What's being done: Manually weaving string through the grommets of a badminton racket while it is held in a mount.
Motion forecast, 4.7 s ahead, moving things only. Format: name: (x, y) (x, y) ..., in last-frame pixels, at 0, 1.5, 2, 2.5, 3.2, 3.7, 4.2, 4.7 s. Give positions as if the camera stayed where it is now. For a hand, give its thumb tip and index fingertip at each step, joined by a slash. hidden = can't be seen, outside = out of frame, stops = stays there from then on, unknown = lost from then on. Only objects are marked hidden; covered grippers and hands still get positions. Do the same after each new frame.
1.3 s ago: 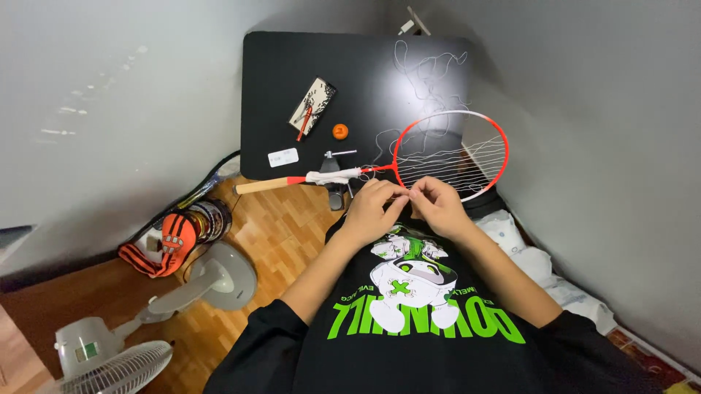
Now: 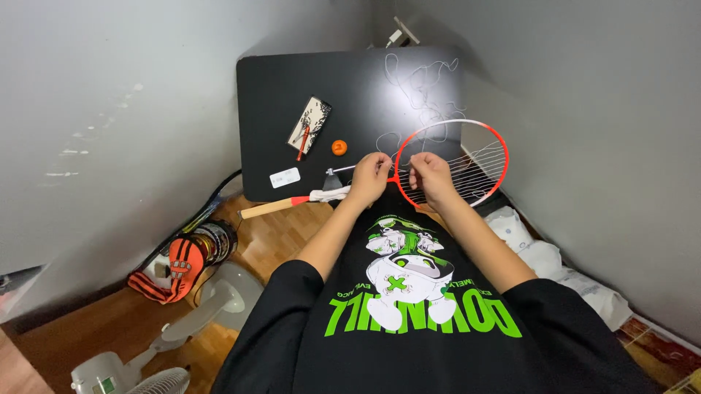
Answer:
right hand: (413, 156)/(412, 164) (412, 158)/(410, 164) (412, 157)/(411, 164) (412, 157)/(411, 163) (412, 157)/(410, 163) (412, 157)/(410, 162) (409, 162)/(399, 166) (409, 160)/(398, 168)

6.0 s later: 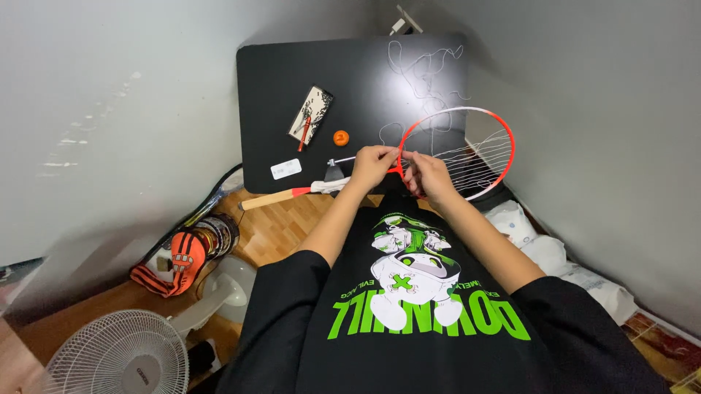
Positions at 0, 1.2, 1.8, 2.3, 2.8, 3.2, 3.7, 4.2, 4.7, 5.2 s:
left hand: (397, 151)/(399, 151) (387, 160)/(388, 155) (389, 177)/(387, 172) (389, 166)/(387, 164) (390, 172)/(389, 170) (392, 173)/(390, 168) (383, 169)/(382, 167) (387, 171)/(385, 167) (390, 168)/(388, 164) (381, 153)/(381, 150)
right hand: (416, 154)/(401, 154) (395, 166)/(396, 150) (397, 169)/(397, 172) (409, 160)/(408, 165) (396, 176)/(395, 165) (398, 175)/(401, 170) (412, 169)/(410, 168) (399, 171)/(397, 171) (401, 167)/(401, 165) (405, 169)/(405, 168)

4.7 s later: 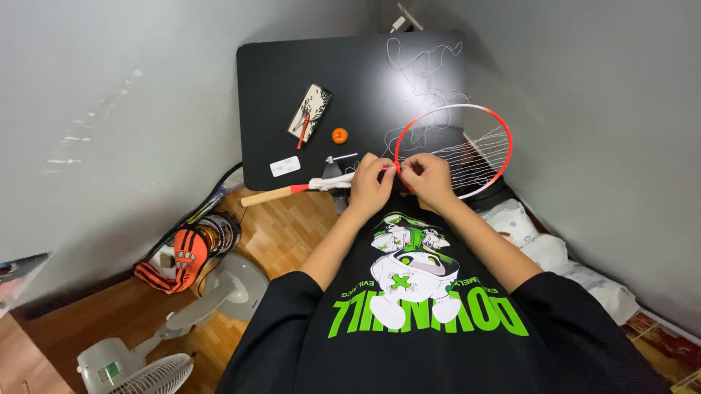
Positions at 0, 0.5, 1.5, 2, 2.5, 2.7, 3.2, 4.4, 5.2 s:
white racket string: (422, 117) (423, 117) (425, 116) (424, 116) (430, 110) (427, 109) (440, 114) (433, 114) (459, 124)
left hand: (393, 170)/(391, 166) (384, 154)/(384, 151) (388, 153)/(390, 150) (391, 154)/(392, 150) (398, 152)/(394, 141) (430, 148)/(432, 132) (494, 134)/(491, 134) (498, 132)/(494, 135) (544, 193)/(544, 188)
right hand: (404, 168)/(404, 166) (409, 170)/(409, 169) (409, 173)/(408, 173) (411, 162)/(411, 158) (410, 150)/(412, 146) (443, 144)/(444, 135) (508, 135)/(514, 130) (508, 125)/(505, 125) (565, 161)/(553, 166)

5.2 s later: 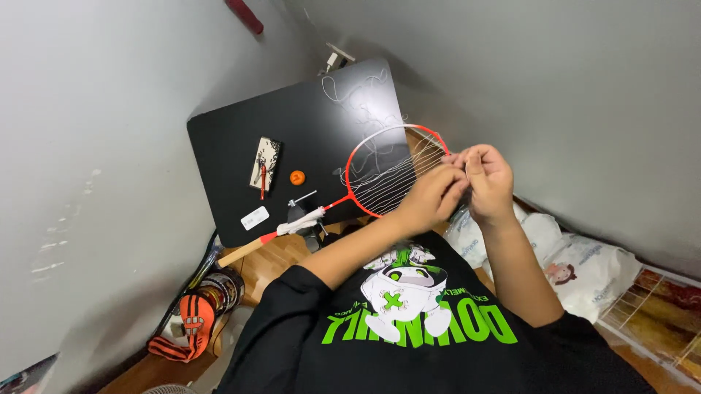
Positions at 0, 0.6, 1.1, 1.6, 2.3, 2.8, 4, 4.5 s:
white racket string: (372, 142) (361, 151) (356, 151) (359, 144) (354, 147) stops
left hand: (464, 187)/(463, 182) (439, 183)/(439, 185) (427, 174)/(426, 168) (439, 182)/(450, 158) (402, 164)/(402, 141) (403, 162)/(405, 143) (408, 155)/(406, 147) (415, 144)/(414, 146)
right hand: (474, 152)/(467, 159) (441, 171)/(435, 170) (439, 151)/(446, 145) (419, 121)/(419, 112) (420, 136)/(411, 126) (423, 136)/(410, 127) (421, 142)/(407, 130) (426, 144)/(407, 128)

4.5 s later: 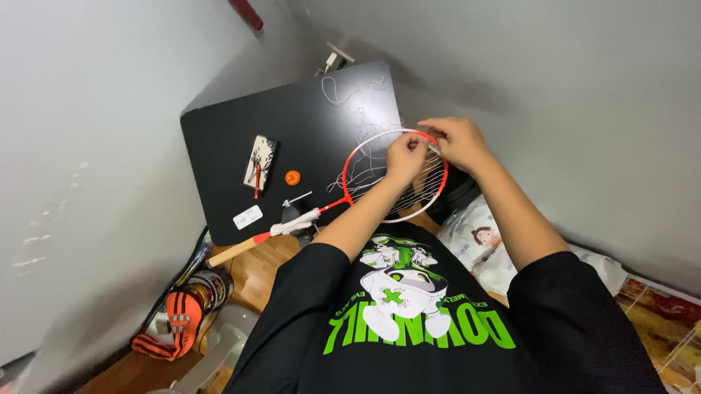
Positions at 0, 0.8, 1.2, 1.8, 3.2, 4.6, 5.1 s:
left hand: (426, 140)/(425, 142) (338, 184)/(336, 176) (342, 188)/(344, 184) (345, 188)/(347, 184) (344, 183)/(347, 181) (350, 182)/(346, 178) (340, 179)/(339, 178)
right hand: (440, 139)/(422, 122) (351, 180)/(354, 177) (352, 184)/(354, 182) (353, 184)/(356, 182) (353, 180)/(355, 177) (357, 174)/(360, 174) (358, 175)/(361, 175)

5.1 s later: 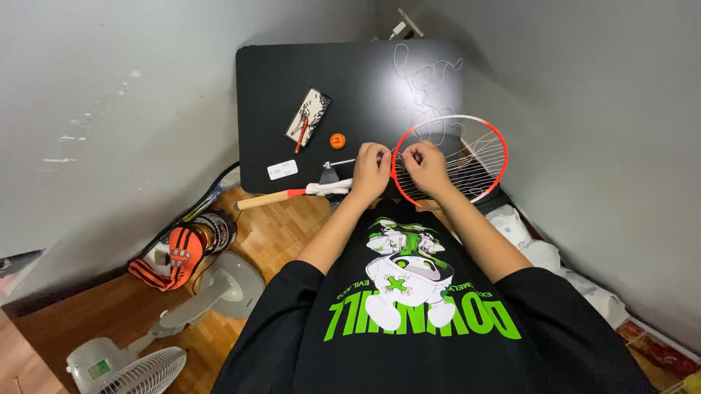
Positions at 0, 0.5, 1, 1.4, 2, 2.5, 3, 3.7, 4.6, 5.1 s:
white racket string: (427, 112) (429, 110) (429, 111) (428, 113) (379, 146) (321, 146) (311, 178) (271, 156) (382, 175) (287, 190)
left hand: (387, 154)/(386, 153) (386, 153)/(387, 151) (389, 157)/(389, 153) (390, 156)/(389, 155) (333, 125)/(338, 124) (151, 121)/(151, 122) outside/(3, 259) (190, 156)/(217, 174) (283, 191)/(291, 184) (4, 275)/(49, 282)
right hand: (405, 154)/(408, 154) (403, 158)/(406, 158) (400, 155)/(402, 155) (400, 156)/(402, 155) (394, 161)/(394, 146) (365, 155)/(364, 148) (351, 162)/(361, 167) (315, 181)/(294, 149) (248, 251)/(263, 239) (346, 178)/(351, 174)

